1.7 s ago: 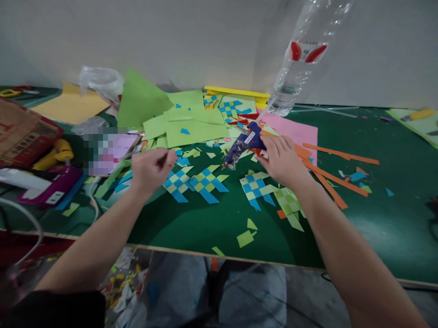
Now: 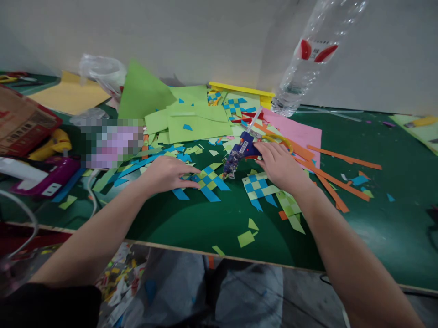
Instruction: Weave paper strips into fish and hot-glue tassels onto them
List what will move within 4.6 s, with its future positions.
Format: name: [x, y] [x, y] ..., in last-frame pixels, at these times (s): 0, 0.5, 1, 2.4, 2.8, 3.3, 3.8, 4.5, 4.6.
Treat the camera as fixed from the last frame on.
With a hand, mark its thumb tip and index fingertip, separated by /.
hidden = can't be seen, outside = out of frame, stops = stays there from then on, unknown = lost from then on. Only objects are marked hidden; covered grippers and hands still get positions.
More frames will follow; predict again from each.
dark blue hot glue gun: [242, 150] [243, 150] [243, 149] [360, 124] [350, 144] [347, 144] [342, 145] stops
blue and pale green woven paper fish: [258, 188] [258, 188] [258, 188] [258, 188] [258, 188] [258, 188] [258, 187] [251, 190] [248, 184]
right hand: [257, 160]/[252, 145] [257, 159]/[251, 145] [259, 160]/[251, 145] [338, 141]/[370, 130] [337, 152]/[359, 151] [320, 138]/[324, 134] [267, 196]/[271, 186] [263, 185]/[264, 188] [259, 180]/[261, 184]

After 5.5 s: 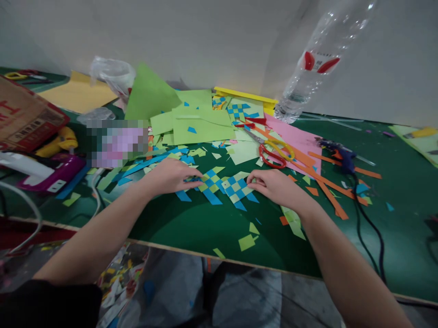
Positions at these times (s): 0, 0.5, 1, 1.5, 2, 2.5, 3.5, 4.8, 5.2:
dark blue hot glue gun: [343, 153] [343, 153] [343, 153] [343, 153] [343, 153] [343, 153] [343, 152] [352, 134] [299, 150]
right hand: [248, 184]/[249, 186] [233, 196]/[231, 192] [229, 200]/[230, 195] [229, 198]/[228, 194] [229, 197]/[228, 194] [229, 199]/[228, 194] [333, 159]/[362, 163] [343, 152]/[366, 146] [304, 165]/[312, 148]

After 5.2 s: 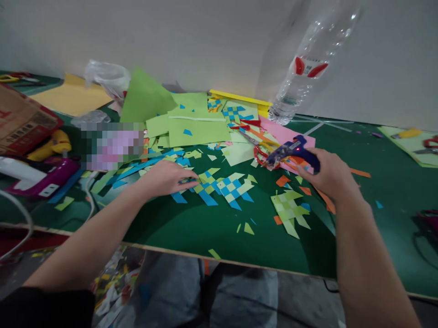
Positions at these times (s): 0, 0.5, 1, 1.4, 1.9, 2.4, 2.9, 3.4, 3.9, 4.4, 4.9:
dark blue hot glue gun: [291, 151] [270, 163] [271, 163] [271, 164] [269, 165] [269, 164] [270, 165] [270, 163] [275, 159] [312, 141] [349, 150]
right hand: [297, 166]/[304, 150] [282, 176]/[281, 158] [283, 174]/[279, 158] [284, 174]/[277, 160] [283, 175]/[276, 160] [284, 175]/[277, 159] [284, 174]/[276, 159] [281, 175]/[276, 158] [284, 175]/[282, 156] [310, 159]/[325, 142] [334, 161]/[360, 156]

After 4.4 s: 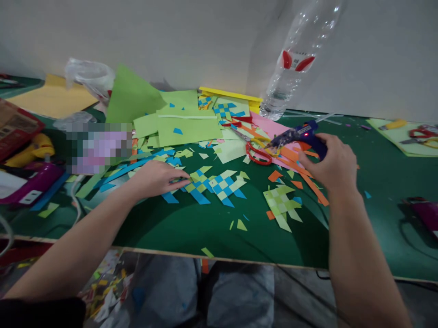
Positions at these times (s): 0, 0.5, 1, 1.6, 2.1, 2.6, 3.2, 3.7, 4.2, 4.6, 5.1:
dark blue hot glue gun: [301, 135] [339, 142] [329, 147] [326, 149] stops
light green woven paper fish: [282, 204] [282, 204] [282, 204] [281, 203] [283, 204] [262, 198] [251, 190] stops
right hand: [300, 153]/[314, 136] [325, 154]/[349, 148] [328, 154]/[340, 144] [276, 196]/[276, 190] [275, 195]/[279, 193] [260, 185]/[260, 188] [250, 179]/[245, 183] [247, 183]/[243, 182] [241, 198]/[239, 194] stops

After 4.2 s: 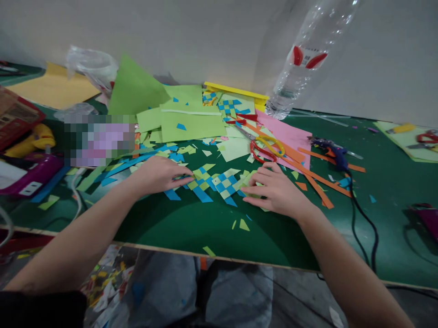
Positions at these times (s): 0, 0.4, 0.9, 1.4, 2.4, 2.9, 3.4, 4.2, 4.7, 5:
left hand: [191, 178]/[190, 177] [191, 179]/[191, 177] [191, 179]/[190, 176] [191, 179]/[190, 177] [191, 178]/[190, 177] [191, 179]/[190, 177] [191, 178]/[191, 177] [186, 167]/[185, 168] [161, 158]/[159, 157] [164, 180]/[167, 163]
right hand: [245, 198]/[243, 193] [244, 195]/[242, 192] [244, 195]/[242, 192] [244, 195]/[242, 192] [242, 195]/[242, 193] [242, 196]/[242, 193] [242, 197]/[242, 193] [271, 168]/[272, 176] [277, 165]/[276, 169] [266, 181]/[269, 167]

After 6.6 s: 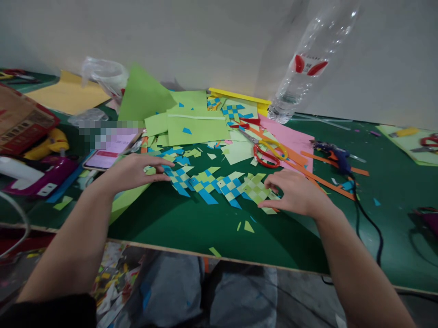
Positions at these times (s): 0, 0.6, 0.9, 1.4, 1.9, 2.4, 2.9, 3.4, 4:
blue and green woven paper fish: [205, 184] [204, 183] [204, 183] [206, 182] [206, 182] [202, 178] [199, 174] stops
blue and green checkered paper fish: [178, 179] [176, 180] [178, 179] [179, 176] [180, 173] [175, 167] [172, 164] stops
left hand: [170, 176]/[171, 166] [168, 175]/[176, 171] [170, 173]/[174, 174] [169, 172]/[172, 172] [169, 169]/[172, 170] [168, 164]/[166, 161] [166, 162]/[160, 156] stops
right hand: [258, 205]/[270, 192] [258, 203]/[269, 191] [258, 202]/[270, 190] [258, 204]/[269, 190] [257, 206]/[268, 190] [252, 216]/[256, 195] [257, 212]/[265, 205] [258, 209]/[264, 208] [261, 206]/[267, 209]

